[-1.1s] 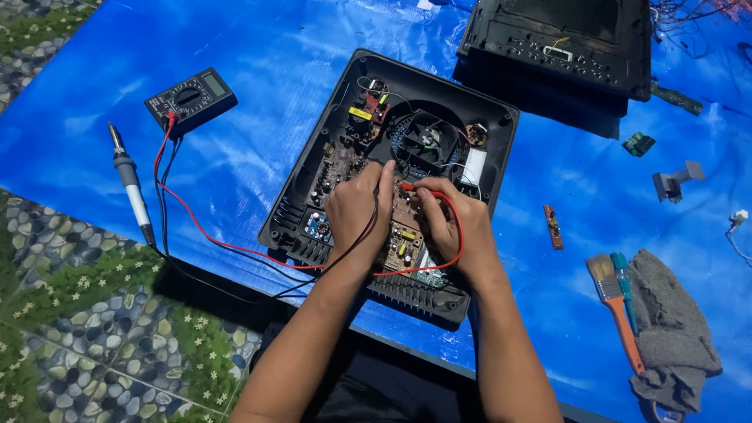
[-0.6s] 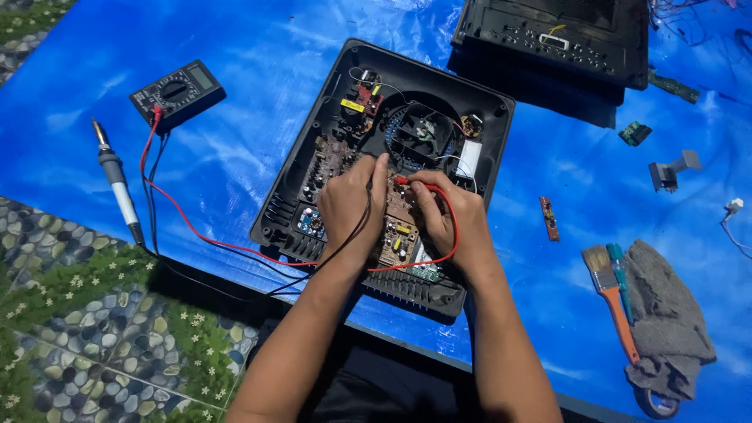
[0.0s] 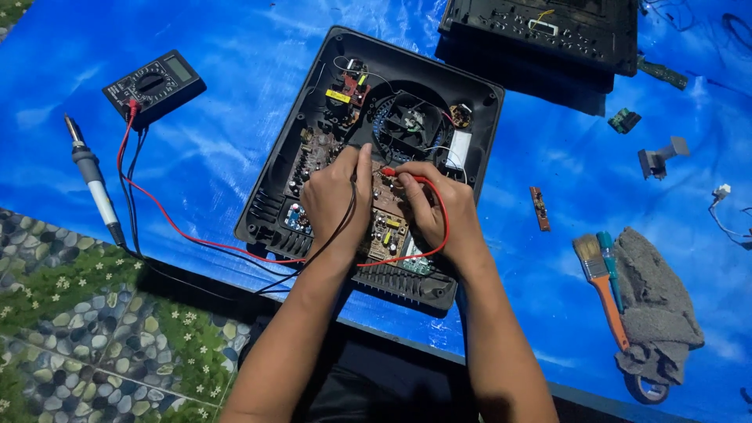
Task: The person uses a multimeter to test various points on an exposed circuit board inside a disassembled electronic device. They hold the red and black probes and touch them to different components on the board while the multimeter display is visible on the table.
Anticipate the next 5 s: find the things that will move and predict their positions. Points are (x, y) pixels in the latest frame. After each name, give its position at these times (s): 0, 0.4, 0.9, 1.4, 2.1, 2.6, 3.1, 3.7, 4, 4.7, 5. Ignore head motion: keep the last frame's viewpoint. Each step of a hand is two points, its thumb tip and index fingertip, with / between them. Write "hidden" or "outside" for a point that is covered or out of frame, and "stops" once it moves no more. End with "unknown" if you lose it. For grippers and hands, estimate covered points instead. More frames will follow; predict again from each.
red multimeter probe: (389, 172) (389, 173) (389, 171) (390, 171) (384, 171) (383, 171) (384, 170) (390, 168) (395, 177) (373, 173) (371, 174)
black multimeter probe: (354, 177) (353, 178) (354, 177) (350, 176) (352, 176) (351, 177) (350, 175) (348, 182) (342, 190) (314, 193) (310, 198)
left hand: (365, 145)/(364, 181) (365, 146)/(362, 180) (366, 145)/(360, 181) (363, 142)/(360, 179) (362, 145)/(358, 179) (363, 145)/(357, 177) (362, 144)/(356, 176) (364, 147)/(356, 187) (360, 159)/(350, 195) (335, 161)/(332, 197) (327, 160)/(325, 202)
right hand: (403, 176)/(392, 171) (402, 175)/(389, 170) (400, 176)/(389, 168) (402, 174)/(390, 167) (397, 179)/(384, 169) (398, 179)/(385, 169) (398, 178)/(386, 170) (404, 177)/(392, 169) (407, 178)/(400, 176) (391, 169)/(380, 171) (390, 170)/(377, 171)

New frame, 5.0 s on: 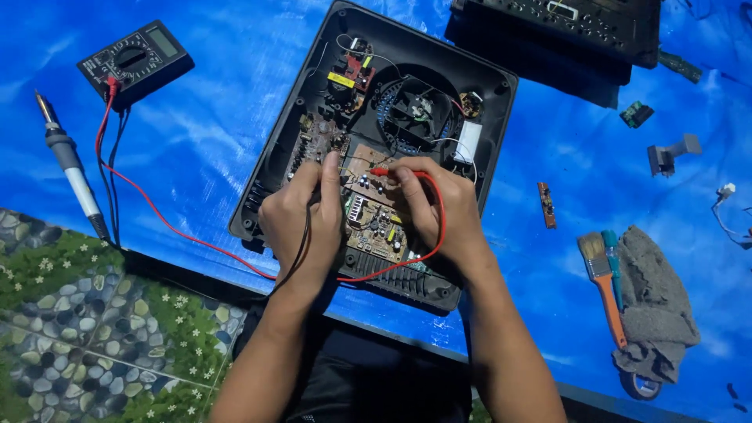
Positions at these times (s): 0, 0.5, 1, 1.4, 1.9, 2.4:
red multimeter probe: (380, 172) (372, 173) stops
right hand: (400, 168)/(386, 169) (390, 161)/(380, 165) (384, 163)/(372, 170) (384, 165)/(375, 171) (385, 164)/(377, 171) (380, 168)/(374, 172)

